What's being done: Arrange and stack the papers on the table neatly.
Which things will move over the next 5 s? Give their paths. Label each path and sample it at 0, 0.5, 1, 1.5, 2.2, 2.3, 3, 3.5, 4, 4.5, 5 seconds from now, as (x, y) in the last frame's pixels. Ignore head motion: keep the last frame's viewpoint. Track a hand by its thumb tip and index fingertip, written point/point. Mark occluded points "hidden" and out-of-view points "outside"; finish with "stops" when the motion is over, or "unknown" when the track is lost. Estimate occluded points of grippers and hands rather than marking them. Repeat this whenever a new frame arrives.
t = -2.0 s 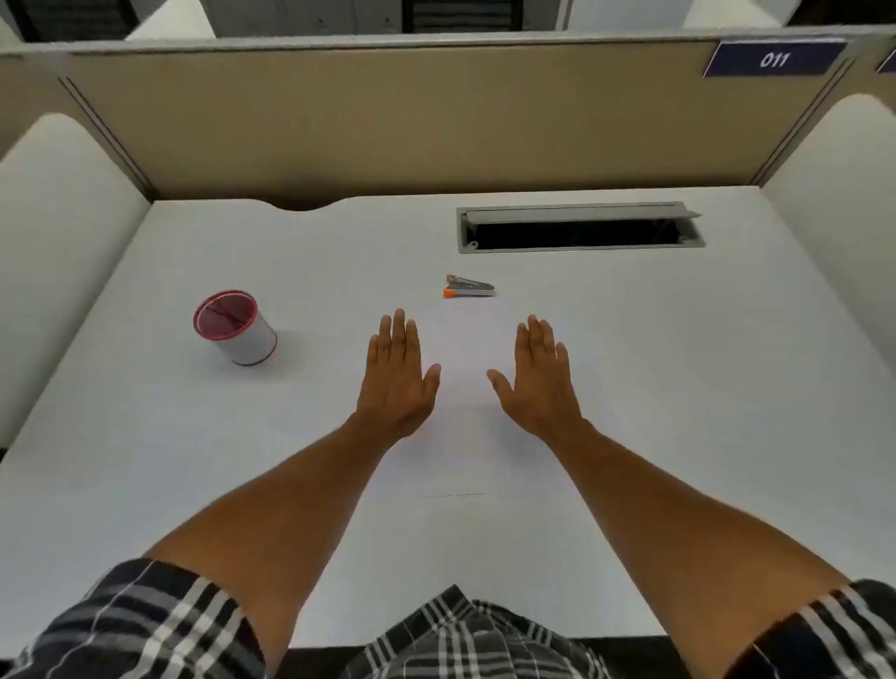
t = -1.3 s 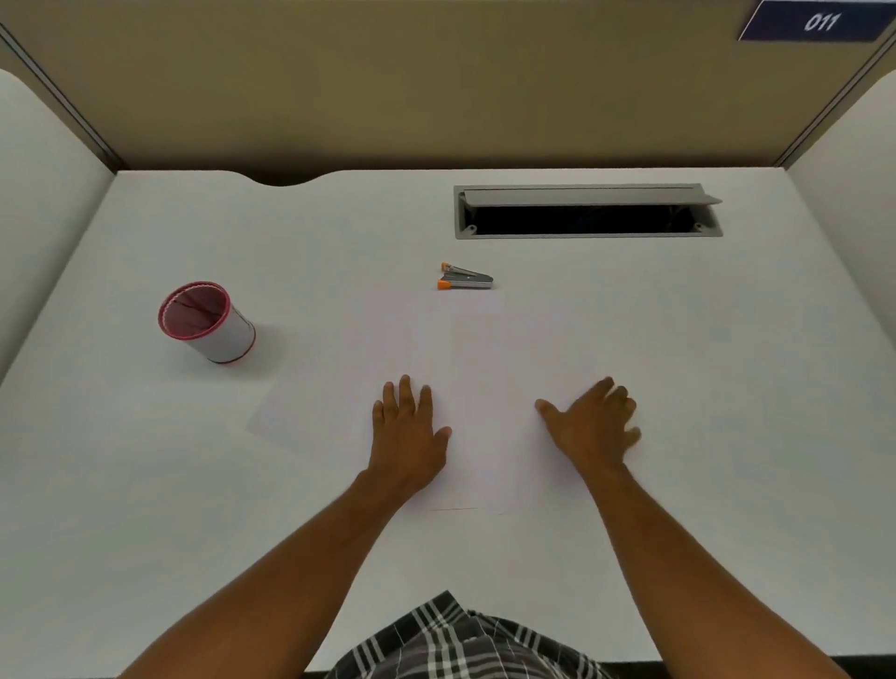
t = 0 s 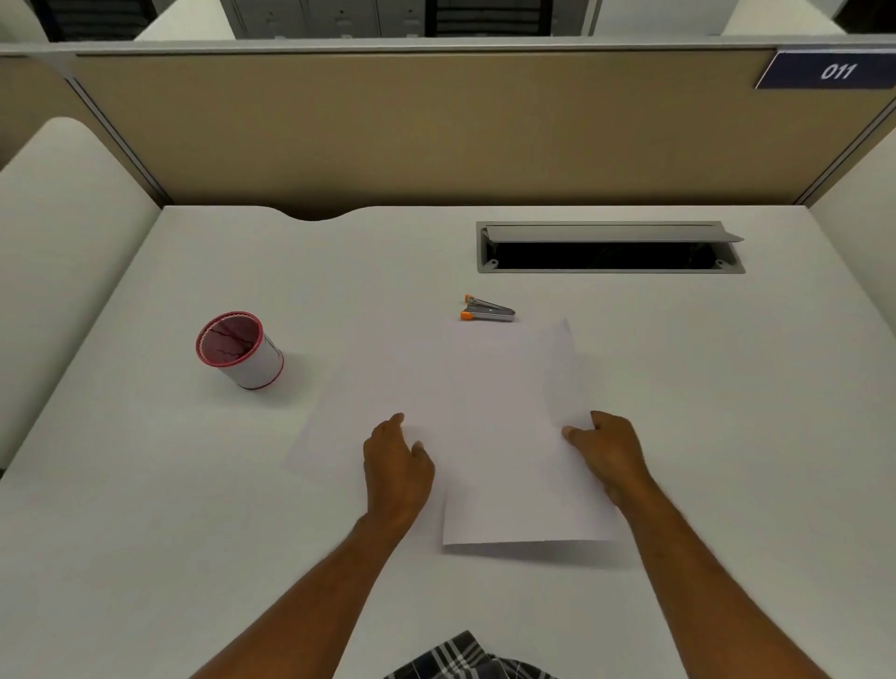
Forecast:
stack of white paper sheets: (476, 434) (449, 436) (453, 433) (474, 428) (466, 418) (463, 419) (432, 443) (410, 434) (422, 440) (442, 471) (447, 474)
left hand: (413, 443)/(400, 416) (431, 453)/(410, 420) (428, 455)/(412, 419) (415, 445)/(400, 414) (395, 443)/(334, 412) (385, 437)/(343, 417) (380, 456)/(372, 441) (347, 452)/(339, 435) (356, 455)/(353, 444) (379, 477)/(373, 462) (393, 484)/(391, 470)
right hand: (563, 427)/(579, 422) (529, 442)/(543, 436) (537, 436)/(538, 416) (565, 425)/(575, 388) (542, 437)/(545, 425) (541, 436)/(544, 421) (490, 427)/(492, 432) (495, 440)/(544, 434) (520, 456)/(533, 443) (522, 497)/(521, 486) (507, 493)/(501, 496)

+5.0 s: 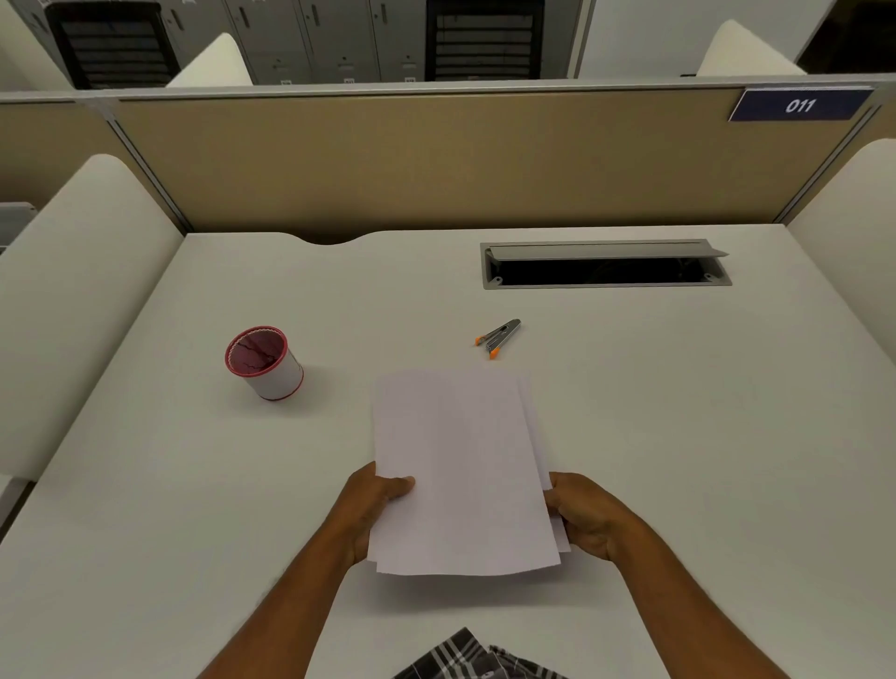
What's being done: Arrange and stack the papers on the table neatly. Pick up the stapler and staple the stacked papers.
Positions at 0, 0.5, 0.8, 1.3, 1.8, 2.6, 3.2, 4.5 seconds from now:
stack of white paper sheets: (465, 472) (463, 472) (465, 436) (493, 336) (493, 369) (489, 369) (486, 370) (439, 440)
left hand: (413, 483)/(409, 471) (416, 488)/(410, 472) (418, 462)/(410, 429) (433, 385)/(420, 355) (438, 386)/(407, 352) (430, 381)/(422, 364) (430, 384)/(422, 368) (415, 368)/(421, 335)
right hand: (521, 490)/(515, 495) (513, 482)/(512, 467) (531, 473)/(523, 442) (543, 382)/(553, 373) (529, 383)/(548, 356) (530, 386)/(535, 366) (547, 376)/(542, 363) (517, 349)/(501, 320)

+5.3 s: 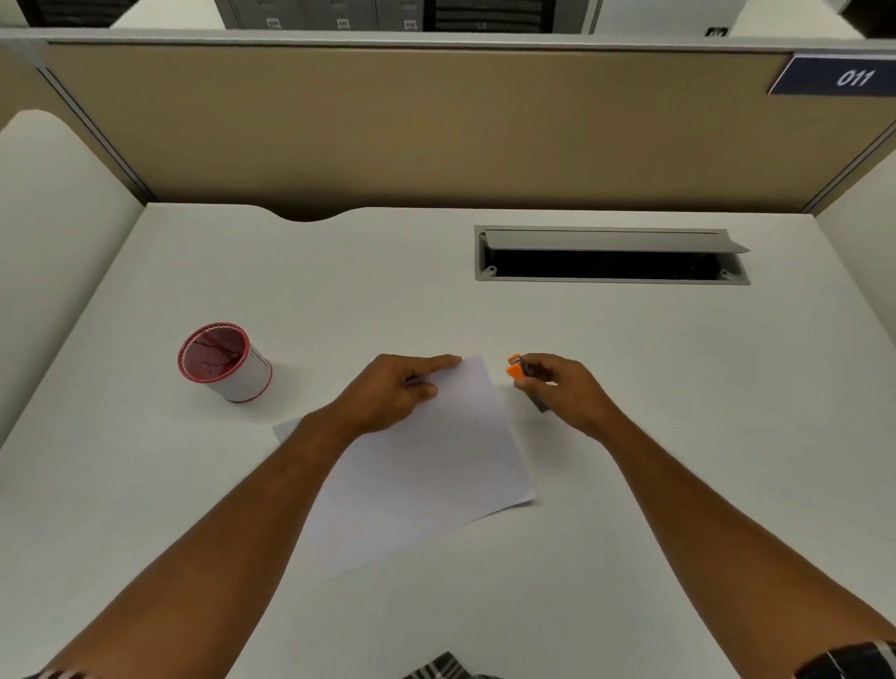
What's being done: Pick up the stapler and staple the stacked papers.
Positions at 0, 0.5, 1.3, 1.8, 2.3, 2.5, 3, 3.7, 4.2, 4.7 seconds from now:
stack of white paper sheets: (406, 466) (422, 473) (423, 466) (422, 465) (423, 463) (423, 462) (424, 464) (426, 462) (439, 471) (458, 481)
silver and orange stapler: (528, 378) (546, 398) (548, 406) (548, 403) (547, 403) (549, 404) (548, 404) (548, 400) (541, 390) (498, 327)
left hand: (429, 386)/(452, 356) (452, 400)/(489, 373) (466, 403)/(503, 376) (465, 403)/(504, 377) (466, 400)/(504, 374) (465, 401)/(504, 375) (467, 403)/(506, 379) (466, 402)/(507, 379) (451, 396)/(469, 361) (418, 405)/(425, 396)
right hand: (518, 380)/(514, 368) (543, 412)/(529, 396) (526, 415)/(524, 400) (526, 410)/(524, 397) (526, 411)/(522, 398) (526, 413)/(523, 398) (528, 413)/(522, 399) (525, 408)/(521, 398) (529, 402)/(522, 379) (496, 337)/(496, 331)

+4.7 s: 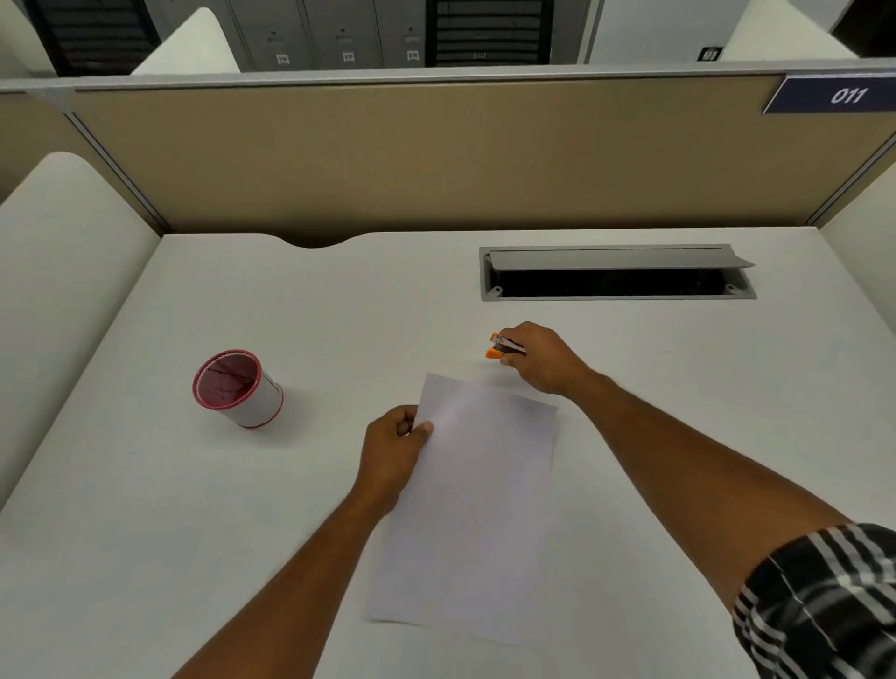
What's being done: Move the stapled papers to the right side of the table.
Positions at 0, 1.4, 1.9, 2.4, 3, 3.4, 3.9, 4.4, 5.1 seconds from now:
stack of white paper sheets: (469, 504) (492, 438) (494, 471) (532, 388) (506, 411) (507, 431) (585, 394) (775, 422) (849, 390)
silver and orange stapler: (505, 347) (475, 342) stops
left hand: (428, 428)/(434, 419) (510, 469)/(494, 406) (392, 392)/(390, 380) (560, 487)/(521, 409) (431, 412)/(443, 394) (436, 444)/(445, 427) (522, 425)/(530, 420) (705, 425)/(720, 422) (768, 401)/(783, 384)
right hand: (503, 358)/(504, 352) (500, 411)/(490, 386) (579, 399)/(555, 379) (557, 386)/(540, 356) (574, 419)/(585, 399) (571, 436)/(564, 413) (663, 433)/(650, 426) (858, 444)/(856, 429) outside

